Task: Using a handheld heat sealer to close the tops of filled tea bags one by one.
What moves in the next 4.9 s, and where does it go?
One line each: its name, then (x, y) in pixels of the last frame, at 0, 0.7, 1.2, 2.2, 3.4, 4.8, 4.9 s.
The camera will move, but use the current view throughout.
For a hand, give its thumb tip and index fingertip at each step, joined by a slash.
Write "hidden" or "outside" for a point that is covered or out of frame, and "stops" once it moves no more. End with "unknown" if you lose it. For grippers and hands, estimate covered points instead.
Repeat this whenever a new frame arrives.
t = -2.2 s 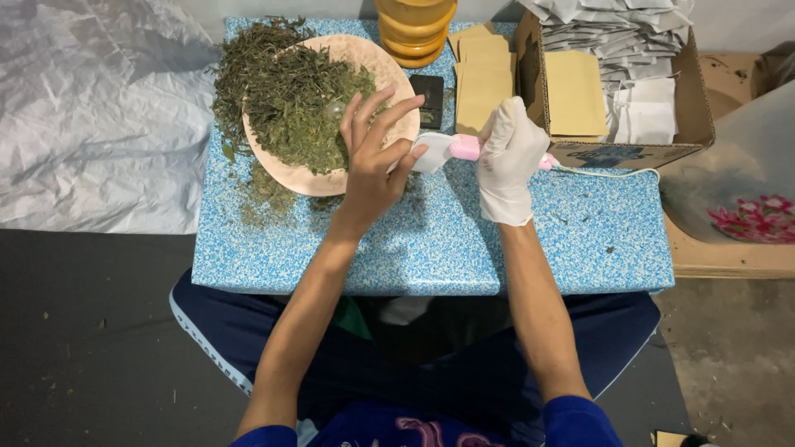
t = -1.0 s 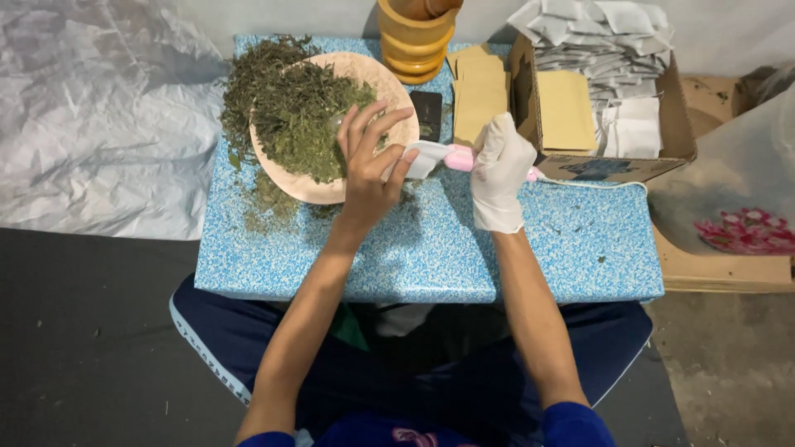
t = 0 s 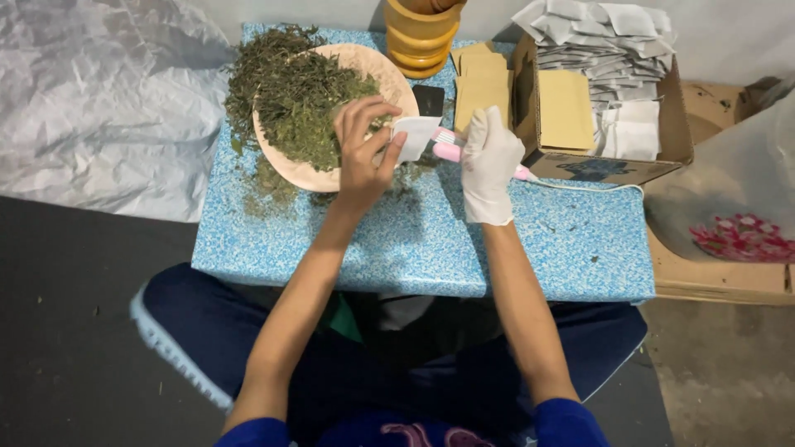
white tea bag: (416, 137) (427, 148) (430, 158) (435, 165) (416, 173) (429, 170) (430, 170)
pink handheld heat sealer: (456, 150) (462, 151) (455, 152) (456, 154) (441, 161) (449, 157) (449, 156)
left hand: (407, 127)/(398, 142) (422, 140)/(410, 158) (436, 150)/(420, 163) (441, 156)/(429, 165) (455, 178)/(435, 159) (438, 158)/(431, 162) (439, 159)/(431, 163)
right hand: (476, 113)/(474, 133) (490, 114)/(476, 135) (491, 120)/(468, 144) (484, 118)/(466, 146) (462, 125)/(448, 145) (480, 116)/(458, 144) (480, 115)/(458, 144)

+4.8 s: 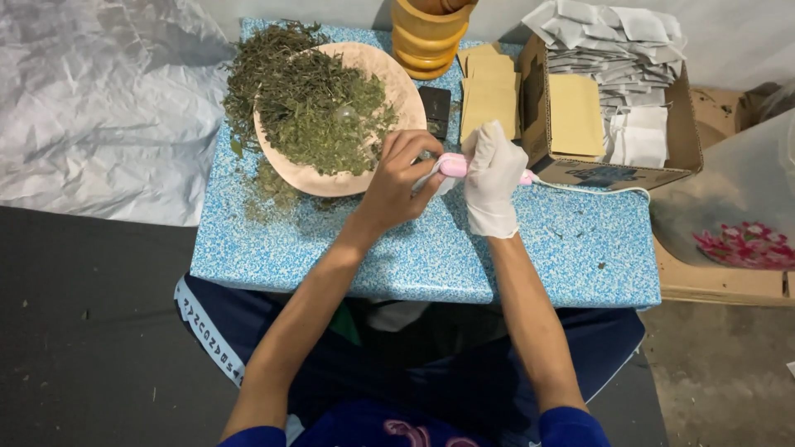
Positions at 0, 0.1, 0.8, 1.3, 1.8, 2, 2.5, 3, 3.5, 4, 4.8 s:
white tea bag: (437, 179) (438, 179) (444, 180) (443, 180) (442, 179) (441, 181) (441, 178) (438, 175) (436, 172) (434, 162) (407, 138)
left hand: (448, 168)/(440, 171) (448, 168)/(439, 172) (450, 165)/(435, 175) (451, 166)/(436, 175) (450, 165)/(432, 175) (449, 166)/(434, 176) (450, 166)/(429, 176) (447, 164)/(428, 172) (442, 162)/(428, 169) (428, 151)/(422, 161) (397, 132)/(400, 140)
right hand: (491, 126)/(467, 153) (492, 125)/(467, 152) (493, 125)/(471, 149) (497, 124)/(472, 150) (494, 124)/(471, 151) (496, 123)/(469, 152) (497, 122)/(468, 150) (501, 123)/(476, 153) (504, 124)/(479, 155) (507, 122)/(485, 153) (502, 125)/(475, 152)

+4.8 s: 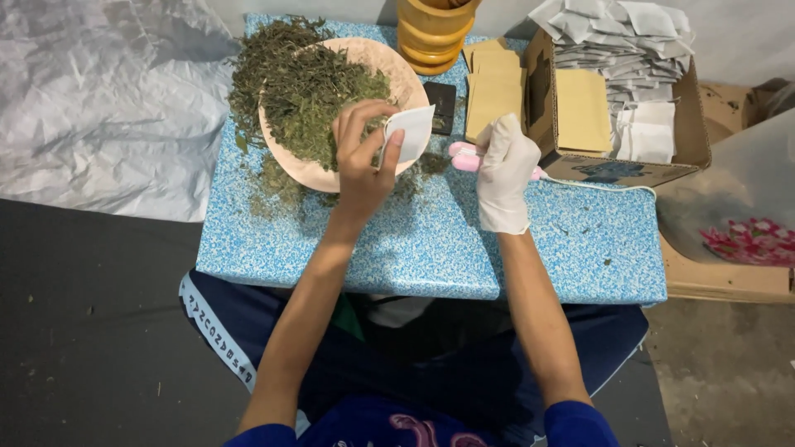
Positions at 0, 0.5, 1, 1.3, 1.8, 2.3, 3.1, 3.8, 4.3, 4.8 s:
white tea bag: (410, 132) (409, 130) (409, 131) (410, 131) (410, 132) (413, 135) (417, 135) (424, 136) (419, 142) (423, 159)
pink handheld heat sealer: (472, 159) (469, 160) (467, 161) (467, 161) (466, 160) (463, 161) (450, 167) (448, 163) (463, 143) (441, 149)
left hand: (400, 125)/(403, 134) (399, 123)/(403, 128) (401, 125)/(403, 128) (400, 125)/(401, 131) (402, 124)/(402, 132) (405, 126)/(401, 135) (416, 125)/(412, 135) (415, 129)/(412, 138) (406, 134)/(411, 138) (415, 144)/(421, 154)
right hand: (506, 117)/(479, 146) (503, 117)/(474, 151) (503, 119)/(472, 151) (504, 119)/(472, 151) (500, 119)/(472, 148) (494, 124)/(472, 150) (469, 130)/(459, 155) (469, 128)/(458, 149) (504, 103)/(472, 134) (462, 104)/(456, 129)

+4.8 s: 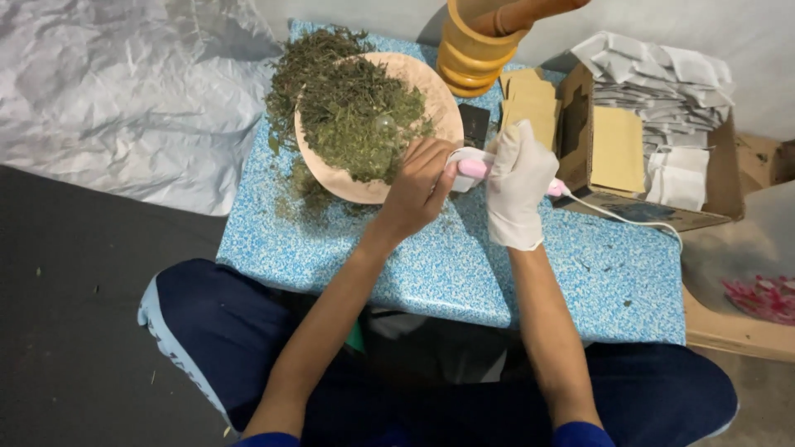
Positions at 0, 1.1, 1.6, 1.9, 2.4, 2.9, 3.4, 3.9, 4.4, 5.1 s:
white tea bag: (461, 178) (453, 190) (462, 192) (460, 185) (461, 184) (461, 181) (458, 181) (454, 177) (426, 149) (441, 157)
pink handheld heat sealer: (478, 169) (474, 175) (482, 177) (484, 177) (487, 177) (490, 177) (491, 179) (495, 177) (530, 174) (517, 173)
left hand: (456, 162)/(458, 172) (481, 188)/(462, 187) (476, 185)/(458, 186) (476, 184)/(459, 187) (475, 180)/(457, 183) (473, 181)/(458, 184) (470, 179)/(466, 177) (462, 172)/(464, 171) (437, 154)/(441, 163) (441, 150)/(441, 173)
right hand: (507, 128)/(494, 150) (497, 138)/(487, 163) (511, 138)/(494, 163) (515, 135)/(494, 163) (523, 135)/(498, 163) (529, 134)/(500, 164) (529, 136)/(501, 168) (534, 134)/(509, 168) (551, 134)/(537, 165) (556, 133)/(536, 163)

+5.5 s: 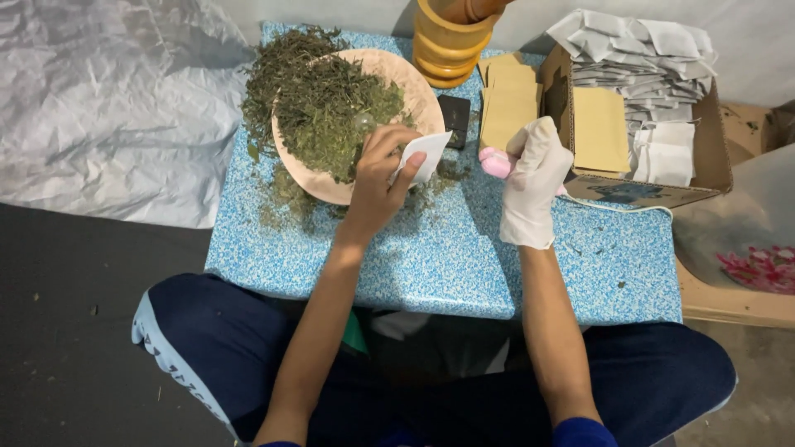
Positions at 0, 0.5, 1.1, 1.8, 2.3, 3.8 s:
white tea bag: (425, 155) (425, 155) (427, 157) (427, 154) (426, 158) (445, 168)
pink handheld heat sealer: (501, 165) (496, 163) (494, 163) (494, 159) (487, 160) (482, 160)
left hand: (424, 149)/(422, 175) (422, 150)/(425, 170) (425, 151)/(427, 168) (426, 153)/(428, 166) (429, 154)/(429, 167) (442, 162)/(445, 174)
right hand: (501, 125)/(515, 153) (544, 119)/(509, 156) (502, 123)/(508, 155) (504, 121)/(508, 152) (516, 118)/(506, 147) (521, 117)/(500, 148)

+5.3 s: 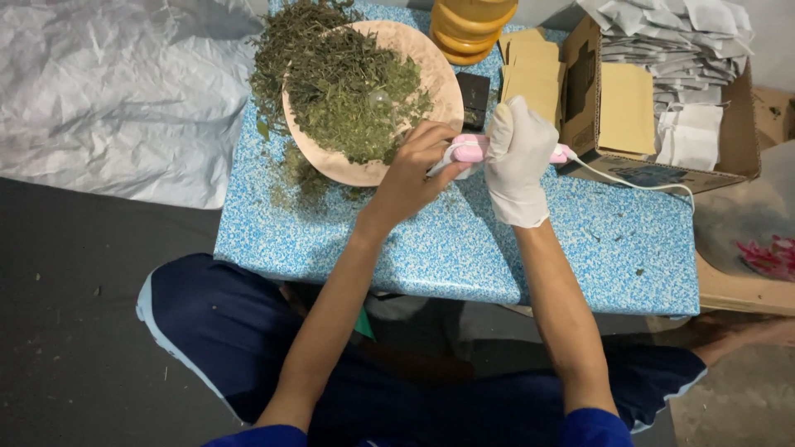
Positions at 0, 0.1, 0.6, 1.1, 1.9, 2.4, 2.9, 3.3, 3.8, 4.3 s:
left hand: (471, 162)/(468, 161) (469, 162)/(469, 162) (470, 161)/(468, 162) (469, 160)/(469, 162) (467, 161)/(469, 162) (468, 161)/(468, 162) (468, 161)/(467, 163) (466, 162)/(465, 164) (468, 164)/(463, 170) (469, 162)/(457, 180)

